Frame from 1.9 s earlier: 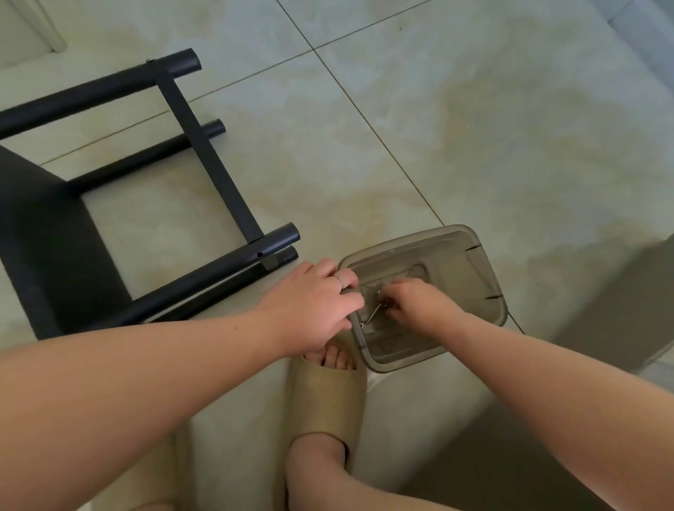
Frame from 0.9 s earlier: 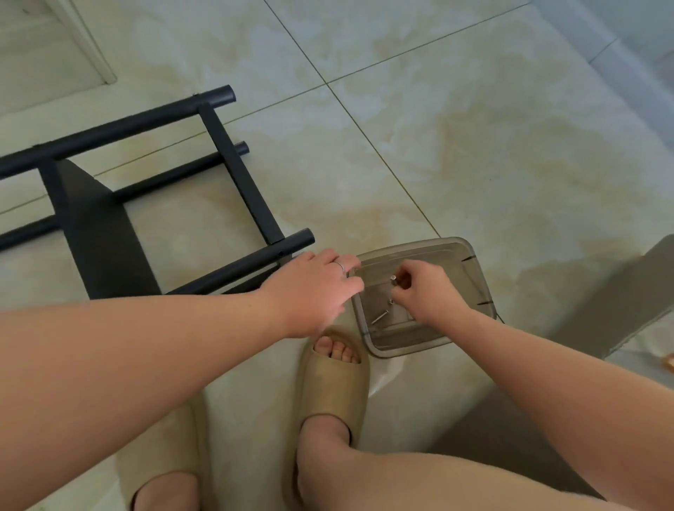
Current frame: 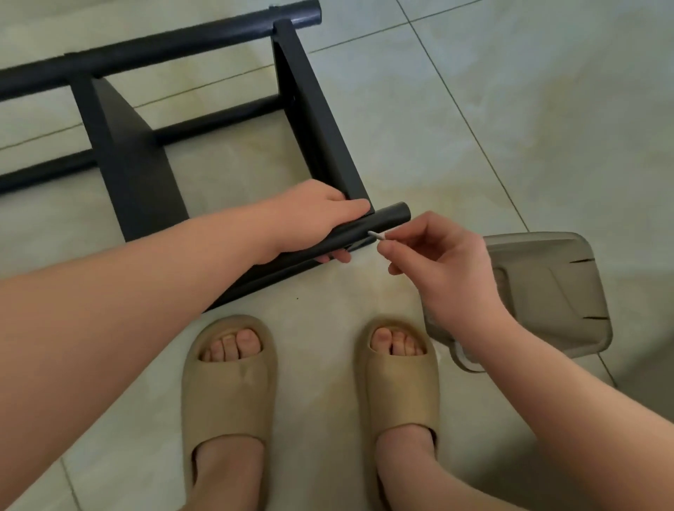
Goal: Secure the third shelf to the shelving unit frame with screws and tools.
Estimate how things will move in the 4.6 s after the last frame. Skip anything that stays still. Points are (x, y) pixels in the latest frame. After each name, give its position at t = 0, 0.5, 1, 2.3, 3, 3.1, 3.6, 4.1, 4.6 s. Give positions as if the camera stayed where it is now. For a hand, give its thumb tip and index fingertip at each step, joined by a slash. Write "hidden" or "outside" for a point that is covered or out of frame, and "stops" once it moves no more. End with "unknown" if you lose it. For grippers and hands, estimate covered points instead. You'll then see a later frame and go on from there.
left hand: (369, 203)/(357, 231) (366, 209)/(351, 223) (362, 205)/(348, 226) (359, 205)/(350, 227) (359, 204)/(349, 226) (360, 203)/(348, 226) (362, 201)/(354, 228) (361, 203)/(352, 231) (363, 187)/(357, 213)
right hand: (383, 246)/(390, 245) (370, 250)/(380, 251) (364, 239)/(370, 242) (362, 241)/(370, 244) (371, 234)/(376, 248) (373, 231)/(374, 250) (372, 229)/(376, 252) (368, 234)/(373, 250) (367, 220)/(375, 201)

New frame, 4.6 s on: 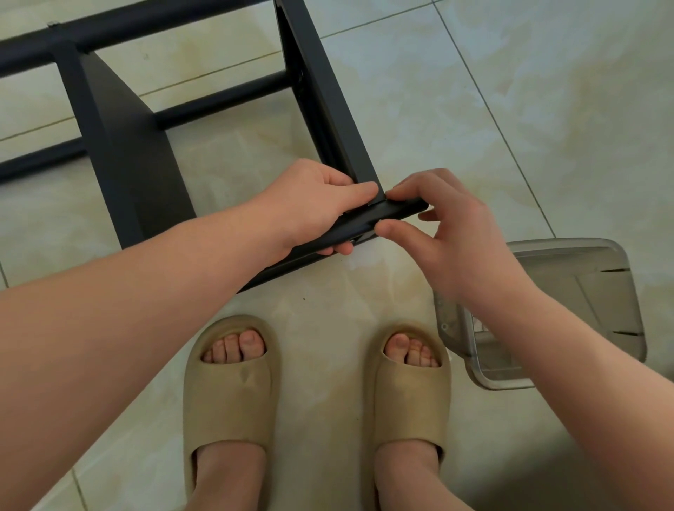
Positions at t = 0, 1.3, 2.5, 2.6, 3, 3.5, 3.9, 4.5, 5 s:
left hand: (377, 186)/(369, 214) (372, 198)/(365, 224) stops
right hand: (380, 223)/(390, 202) (378, 237)/(394, 242) (373, 240)/(393, 247) (373, 235)/(392, 250) (368, 240)/(388, 242) (369, 227)/(389, 249) (377, 229)/(394, 244) (380, 222)/(392, 242) (372, 225)/(394, 248)

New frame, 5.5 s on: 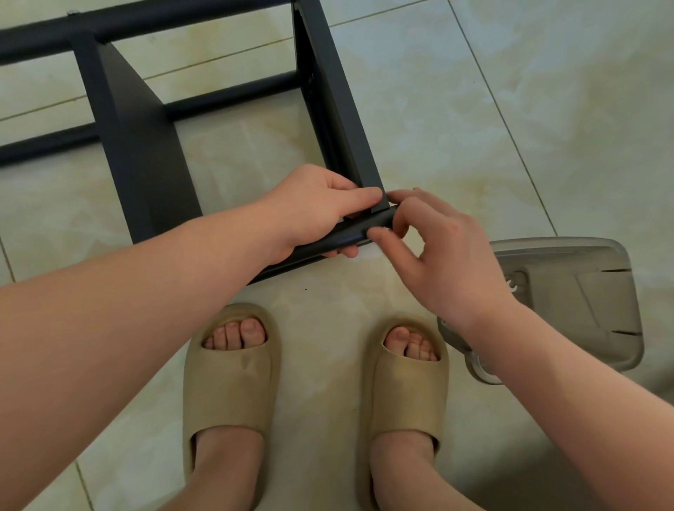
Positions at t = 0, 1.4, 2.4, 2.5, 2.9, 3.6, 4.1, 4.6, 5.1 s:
right hand: (378, 229)/(402, 237) (377, 243)/(396, 226) (392, 238)/(391, 226) (394, 237)/(391, 232) (393, 239)/(390, 228) (380, 234)/(402, 241) (383, 231)/(400, 226) (386, 229)/(392, 215) (397, 227)/(393, 216)

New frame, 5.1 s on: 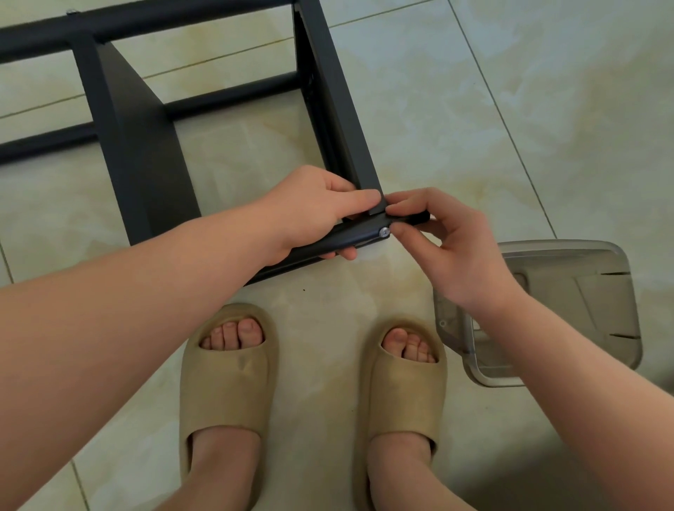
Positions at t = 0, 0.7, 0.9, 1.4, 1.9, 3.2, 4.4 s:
silver screw: (384, 232) (384, 230) (383, 230) (377, 229) (371, 228) hidden hidden
small metal nut: hidden hidden hidden (501, 317) (489, 301) (470, 218) hidden
left hand: (378, 194)/(372, 218) (379, 194)/(372, 215) (379, 192)/(371, 216) (469, 292)/(477, 250) (447, 349)/(476, 310) (431, 181)/(459, 227) (355, 203)/(367, 205)
right hand: (395, 228)/(391, 217) (377, 237)/(393, 220) (374, 240)/(390, 217) (520, 301)/(518, 267) (505, 307)/(496, 293) (472, 229)/(473, 212) (369, 253)/(317, 122)

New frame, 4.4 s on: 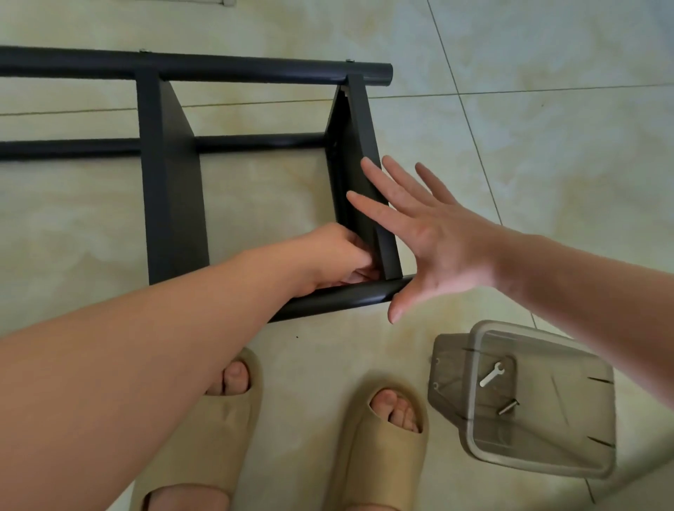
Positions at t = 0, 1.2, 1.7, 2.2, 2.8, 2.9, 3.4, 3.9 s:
left hand: (369, 266)/(381, 271) (368, 280)/(373, 280) stops

